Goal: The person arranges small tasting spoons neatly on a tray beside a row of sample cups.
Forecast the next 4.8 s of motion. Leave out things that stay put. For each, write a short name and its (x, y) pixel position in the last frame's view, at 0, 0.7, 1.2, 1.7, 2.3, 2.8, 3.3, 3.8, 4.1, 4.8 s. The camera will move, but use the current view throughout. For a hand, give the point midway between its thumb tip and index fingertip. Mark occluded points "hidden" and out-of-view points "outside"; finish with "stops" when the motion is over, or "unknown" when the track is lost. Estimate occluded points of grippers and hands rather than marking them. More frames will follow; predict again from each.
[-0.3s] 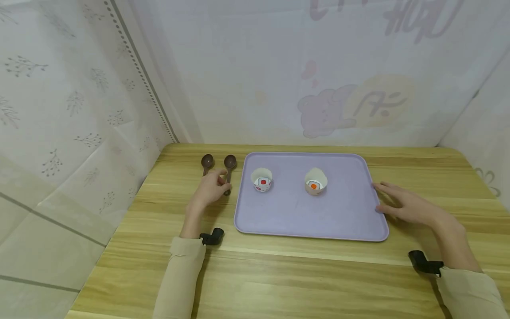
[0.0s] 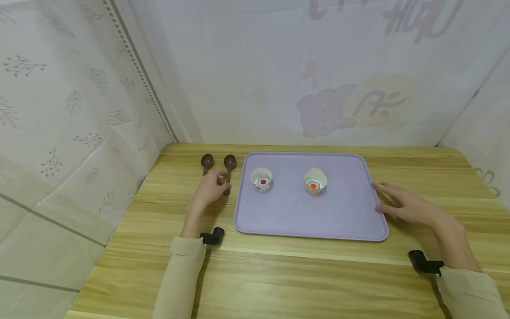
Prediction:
brown plastic tasting spoon: (229, 175) (229, 175) (227, 174) (226, 172) (227, 166) (229, 163) (232, 162) (237, 161) (241, 160) (248, 159)
left hand: (221, 180) (220, 179) (219, 179) (218, 177) (219, 172) (222, 170) (226, 170) (232, 169) (235, 169) (241, 168)

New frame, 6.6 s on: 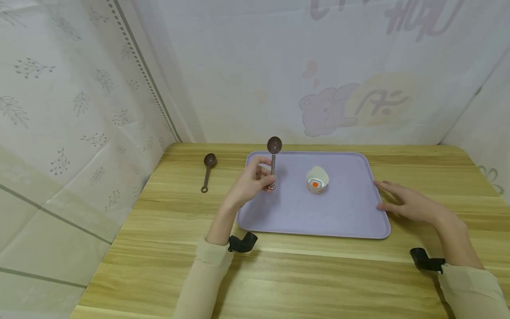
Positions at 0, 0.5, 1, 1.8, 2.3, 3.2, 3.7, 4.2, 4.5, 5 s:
brown plastic tasting spoon: (273, 162) (277, 163) (282, 165) (288, 166) (290, 167) (293, 172) (292, 176) stops
left hand: (268, 172) (272, 172) (276, 174) (282, 176) (285, 177) (286, 182) (286, 186) stops

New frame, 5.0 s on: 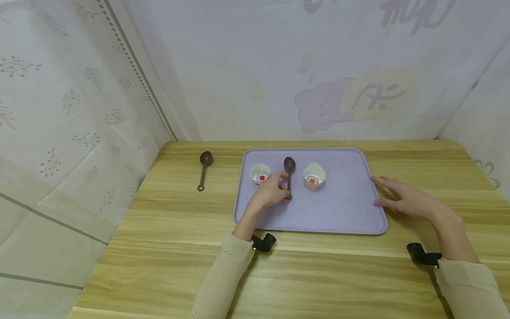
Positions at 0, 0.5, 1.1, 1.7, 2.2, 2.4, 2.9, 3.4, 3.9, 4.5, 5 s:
left hand: (282, 186) (281, 186) (281, 186) (281, 183) (287, 177) (288, 174) (288, 171) (285, 168) (279, 167) (273, 166) (264, 161)

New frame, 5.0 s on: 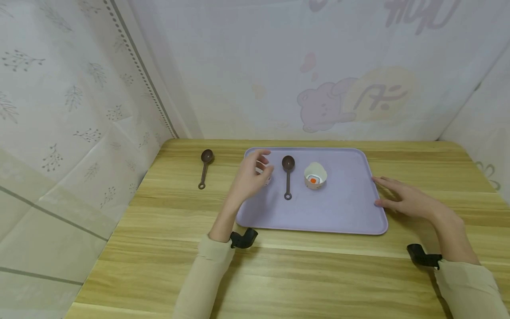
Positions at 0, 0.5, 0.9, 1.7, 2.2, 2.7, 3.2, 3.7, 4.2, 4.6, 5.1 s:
left hand: (265, 160) (253, 156) (243, 154) (231, 153) (225, 153) (217, 155) (211, 157) (204, 159) (196, 160) (195, 163) (193, 167)

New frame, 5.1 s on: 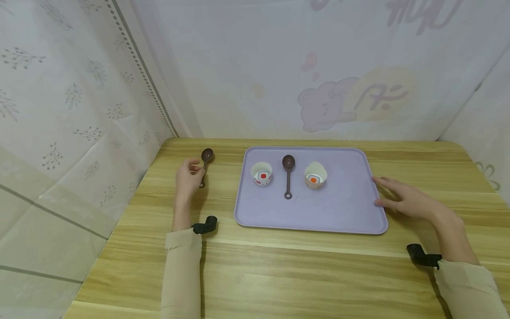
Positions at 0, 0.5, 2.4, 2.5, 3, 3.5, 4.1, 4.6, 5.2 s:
brown plastic tasting spoon: (206, 167) (206, 167) (204, 163) (203, 162) (204, 160) (206, 157) (210, 154) (215, 150) (222, 147)
left hand: (193, 166) (194, 169) (195, 168) (195, 167) (196, 164) (198, 161) (203, 157) (208, 155) (215, 151)

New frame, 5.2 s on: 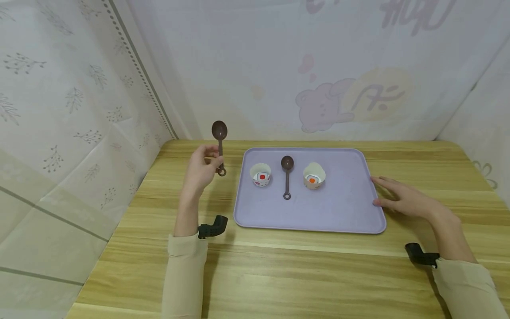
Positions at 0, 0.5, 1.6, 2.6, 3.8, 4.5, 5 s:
brown plastic tasting spoon: (221, 148) (229, 147) (247, 149) (259, 149) (277, 150) (289, 153) (298, 155)
left hand: (214, 153) (223, 153) (241, 155) (253, 155) (272, 157) (285, 160) (294, 161)

